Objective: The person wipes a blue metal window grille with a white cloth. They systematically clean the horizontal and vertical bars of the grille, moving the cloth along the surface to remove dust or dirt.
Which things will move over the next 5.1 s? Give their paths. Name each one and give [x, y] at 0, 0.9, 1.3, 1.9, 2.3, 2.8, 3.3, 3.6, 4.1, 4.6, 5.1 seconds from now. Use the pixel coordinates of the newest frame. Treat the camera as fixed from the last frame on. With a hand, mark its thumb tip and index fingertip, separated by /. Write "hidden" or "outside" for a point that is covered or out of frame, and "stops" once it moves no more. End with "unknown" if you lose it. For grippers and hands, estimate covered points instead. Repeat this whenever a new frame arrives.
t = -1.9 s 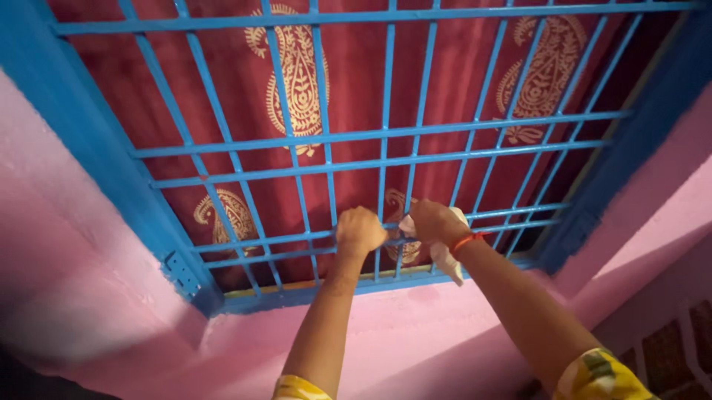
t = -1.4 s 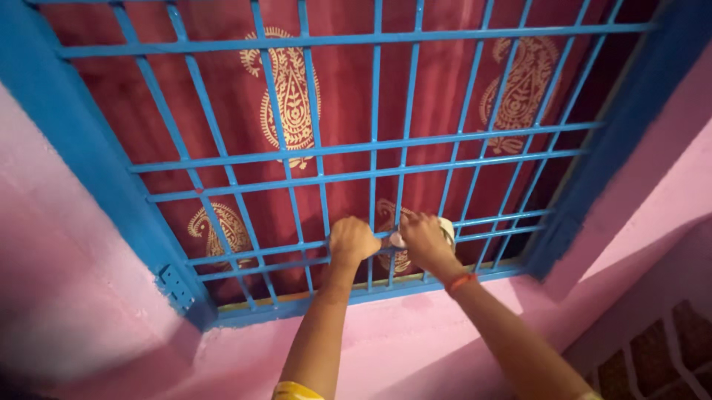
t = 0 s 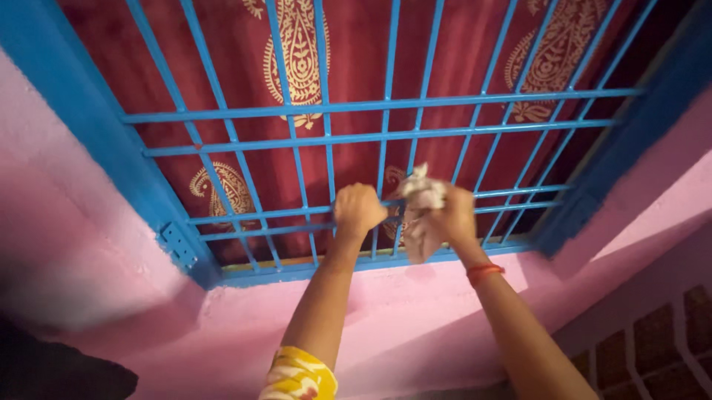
white cleaning cloth: [421, 211] [408, 233] [409, 230] [408, 232] [401, 233] [404, 233] [401, 234] [407, 237] stops
left hand: [378, 206]/[370, 203] [393, 211]/[372, 204] [379, 227]/[368, 222] [378, 229]/[365, 225] [372, 230]/[364, 223] [369, 231]/[365, 219] [369, 232]/[367, 216] [370, 234]/[366, 224] [368, 230]/[366, 213] stops
right hand: [431, 202]/[427, 184] [407, 219]/[408, 208] [401, 213]/[423, 211] [402, 223]/[423, 204] [402, 214]/[428, 206] [401, 217]/[414, 209] [400, 219]/[414, 213] [406, 217]/[414, 212] [395, 225]/[407, 215] [399, 221]/[412, 205] [399, 237]/[410, 216]

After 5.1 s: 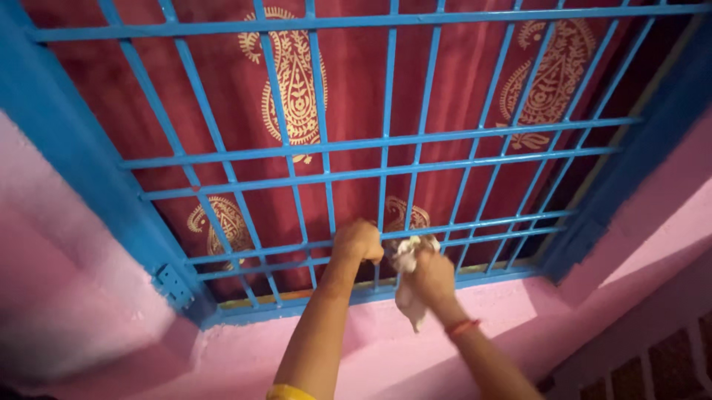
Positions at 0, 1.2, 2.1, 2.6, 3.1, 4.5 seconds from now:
white cleaning cloth: [409, 272] [455, 267] [466, 257] [460, 258] [439, 259] [405, 274]
right hand: [405, 269]/[416, 247] [456, 258]/[465, 251] [463, 257]/[471, 244] [458, 259]/[464, 243] [442, 262]/[447, 244] [407, 280]/[411, 261]

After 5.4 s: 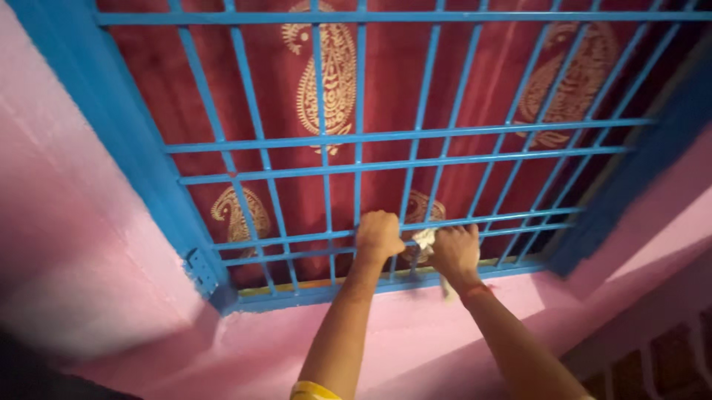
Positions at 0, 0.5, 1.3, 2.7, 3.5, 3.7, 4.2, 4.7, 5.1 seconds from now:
white cleaning cloth: [431, 251] [426, 252] [470, 241] [414, 257] [402, 281] [404, 275] [401, 281] stops
right hand: [431, 254]/[437, 236] [415, 251]/[431, 237] [480, 236]/[483, 227] [410, 258]/[409, 247] [412, 285]/[406, 270] [417, 274]/[412, 264] [414, 281]/[409, 268] [416, 281]/[412, 267] [417, 271]/[413, 258]

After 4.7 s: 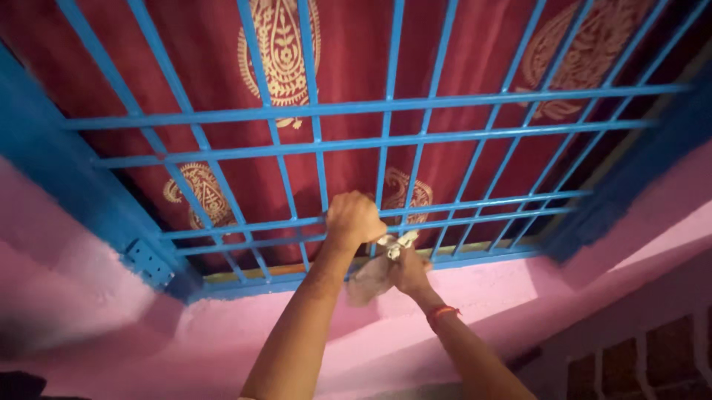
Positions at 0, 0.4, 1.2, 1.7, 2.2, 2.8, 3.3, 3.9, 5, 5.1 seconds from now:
white cleaning cloth: [380, 266] [382, 265] [389, 247] [388, 251] [387, 263] [389, 253] [397, 259] [402, 260] [396, 267] [418, 257]
right hand: [396, 263]/[392, 248] [397, 253]/[393, 239] [394, 246]/[392, 235] [405, 233]/[398, 225] [412, 224]/[397, 222] [407, 237]/[403, 227] [411, 221]/[396, 219] [408, 218]/[395, 217] [416, 248]/[409, 250] [438, 246]/[434, 244]

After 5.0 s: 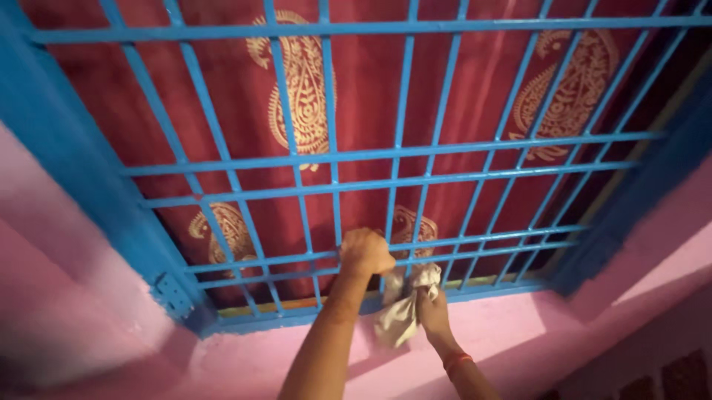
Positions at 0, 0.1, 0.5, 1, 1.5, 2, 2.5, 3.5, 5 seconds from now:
white cleaning cloth: [406, 306] [428, 295] [435, 276] [434, 279] [433, 295] [430, 282] [431, 303] [423, 303] [427, 309]
right hand: [426, 286]/[419, 288] [448, 285]/[444, 282] [435, 266]/[439, 255] [446, 267]/[448, 251] [432, 263]/[441, 257] [439, 259]/[446, 255] [433, 275]/[438, 270] [411, 312]/[415, 297] [404, 304]/[411, 302]

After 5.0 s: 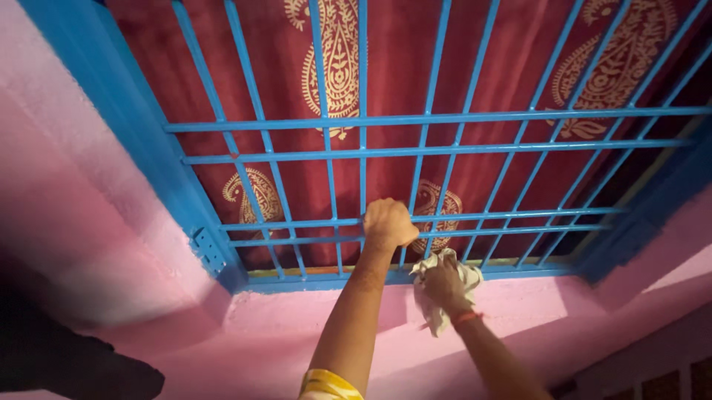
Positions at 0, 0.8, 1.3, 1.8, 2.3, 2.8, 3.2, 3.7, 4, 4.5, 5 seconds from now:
left hand: [402, 235]/[399, 228] [403, 278]/[414, 243] [405, 256]/[407, 225] [409, 268]/[410, 228] [420, 265]/[413, 232] [420, 264]/[420, 239] [421, 261]/[413, 238] [416, 253]/[414, 243] [424, 246]/[415, 241] stops
right hand: [420, 279]/[427, 278] [421, 291]/[433, 282] [414, 295]/[425, 279] [423, 301]/[423, 290] [421, 287]/[418, 280] [427, 287]/[422, 276] [422, 289]/[429, 269] [427, 274]/[438, 259] [421, 296]/[439, 261] [417, 287]/[440, 247] [421, 287]/[441, 251]

